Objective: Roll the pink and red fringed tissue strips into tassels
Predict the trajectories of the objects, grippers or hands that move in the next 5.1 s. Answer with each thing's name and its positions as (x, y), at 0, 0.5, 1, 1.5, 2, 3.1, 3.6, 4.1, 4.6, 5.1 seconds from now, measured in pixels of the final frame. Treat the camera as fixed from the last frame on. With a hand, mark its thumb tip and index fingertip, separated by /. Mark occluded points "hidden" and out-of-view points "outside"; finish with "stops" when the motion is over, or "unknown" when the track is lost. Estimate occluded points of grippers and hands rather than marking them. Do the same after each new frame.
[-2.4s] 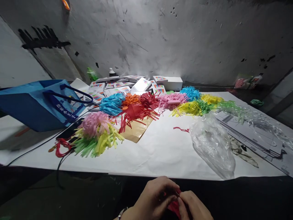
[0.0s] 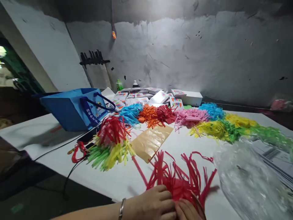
red fringed tissue sheet: (178, 188) (175, 201) (178, 202) (177, 200) (178, 199) (177, 211) (173, 208) (173, 217) (173, 214) (174, 218)
left hand: (175, 215)/(171, 215) outside/(171, 197) (171, 218)/(177, 217) (166, 190)/(165, 200) (165, 186)/(163, 194) (166, 213)/outside (162, 195)/(164, 200) (163, 217)/outside (166, 217)/(167, 219) (163, 214)/outside

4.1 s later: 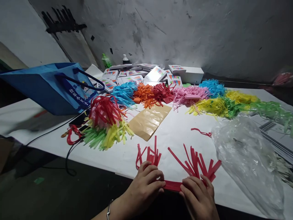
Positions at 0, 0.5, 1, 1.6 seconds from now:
red fringed tissue sheet: (173, 186) (173, 184) (172, 187) (174, 218)
left hand: (163, 184)/(165, 186) (166, 184)/(167, 185) (163, 181)/(164, 186) (167, 215)/(171, 219)
right hand: (184, 190)/(180, 189) (185, 192)/(179, 187) (184, 188)/(180, 189) (186, 219)/(178, 217)

